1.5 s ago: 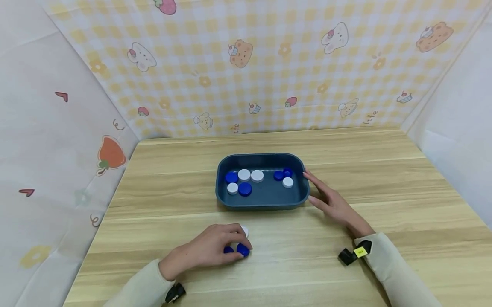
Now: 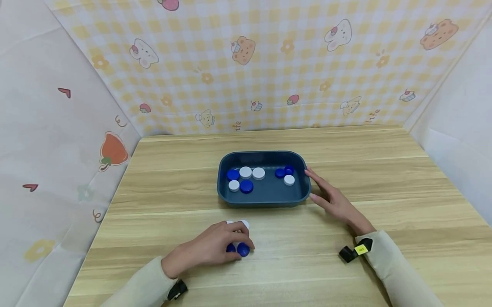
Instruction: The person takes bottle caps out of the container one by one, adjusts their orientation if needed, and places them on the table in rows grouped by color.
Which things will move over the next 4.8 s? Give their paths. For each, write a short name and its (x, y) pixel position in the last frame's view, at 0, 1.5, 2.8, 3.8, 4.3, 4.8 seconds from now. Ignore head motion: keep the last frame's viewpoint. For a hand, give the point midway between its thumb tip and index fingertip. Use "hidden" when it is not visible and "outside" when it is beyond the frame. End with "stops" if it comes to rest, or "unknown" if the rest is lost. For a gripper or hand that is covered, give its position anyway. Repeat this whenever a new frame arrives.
left hand: (245, 255) (267, 173) (279, 168) (281, 176) (281, 181) (281, 184)

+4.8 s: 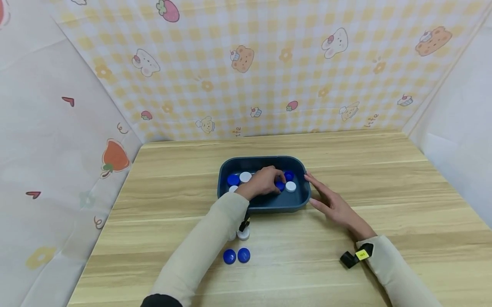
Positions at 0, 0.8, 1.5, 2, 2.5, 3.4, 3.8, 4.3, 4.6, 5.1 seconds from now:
blue bottle cap: (280, 186) (273, 181) (270, 201) (266, 235) (262, 252) (259, 258) stops
left hand: (281, 188) (275, 183) (273, 204) (269, 238) (265, 255) (261, 261) (261, 261) (272, 255) (277, 226) (288, 184)

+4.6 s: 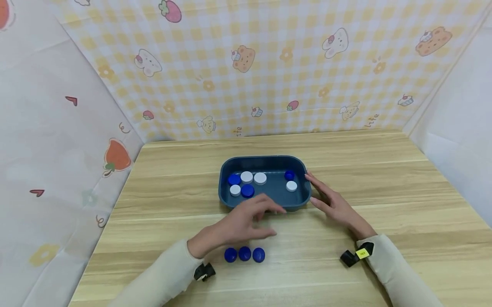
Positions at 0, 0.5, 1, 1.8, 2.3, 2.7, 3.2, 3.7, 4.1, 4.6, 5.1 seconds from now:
white bottle cap: (291, 186) (291, 186) (291, 186) (291, 186) (291, 186) (288, 189) (287, 192) (287, 192) (287, 190) (289, 188) (286, 218)
left hand: (278, 224) (289, 183) (290, 173) (291, 183) (292, 188) (288, 191) (289, 196) (290, 196) (290, 193) (290, 192) (288, 225)

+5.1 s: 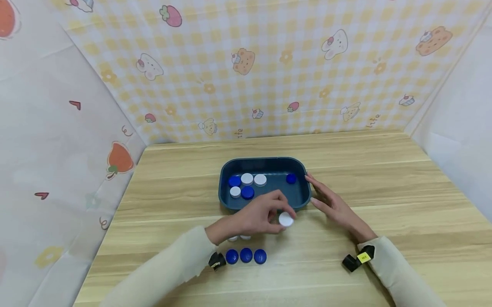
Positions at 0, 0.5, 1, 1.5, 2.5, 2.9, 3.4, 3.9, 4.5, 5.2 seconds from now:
white bottle cap: (286, 219) (268, 237) (262, 237) stops
left hand: (289, 226) (271, 243) (263, 244) (262, 241) (261, 240) (264, 241) (278, 209) (283, 183) (286, 178) (288, 175)

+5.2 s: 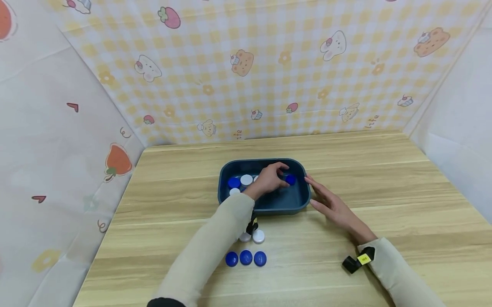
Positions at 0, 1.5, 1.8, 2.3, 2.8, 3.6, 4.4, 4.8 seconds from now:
blue bottle cap: (291, 180) (293, 188) (293, 189) (294, 190) (292, 187) (286, 183) (284, 190) (287, 209)
left hand: (287, 177) (294, 190) (295, 191) (295, 192) (294, 190) (290, 187) (285, 195) (288, 216)

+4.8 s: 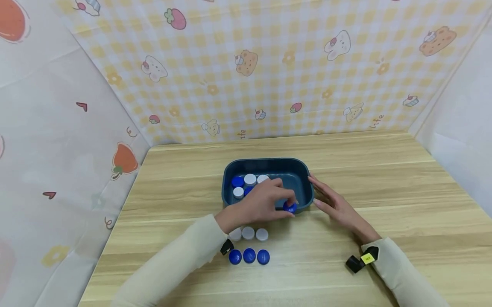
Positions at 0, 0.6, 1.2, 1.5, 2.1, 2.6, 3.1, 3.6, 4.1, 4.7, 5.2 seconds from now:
blue bottle cap: (290, 207) (284, 240) (282, 251) (280, 258) (277, 257) (275, 253) (274, 257) stops
left hand: (291, 215) (287, 248) (287, 261) (284, 266) (283, 266) (281, 260) (280, 265) (279, 251) (250, 192) stops

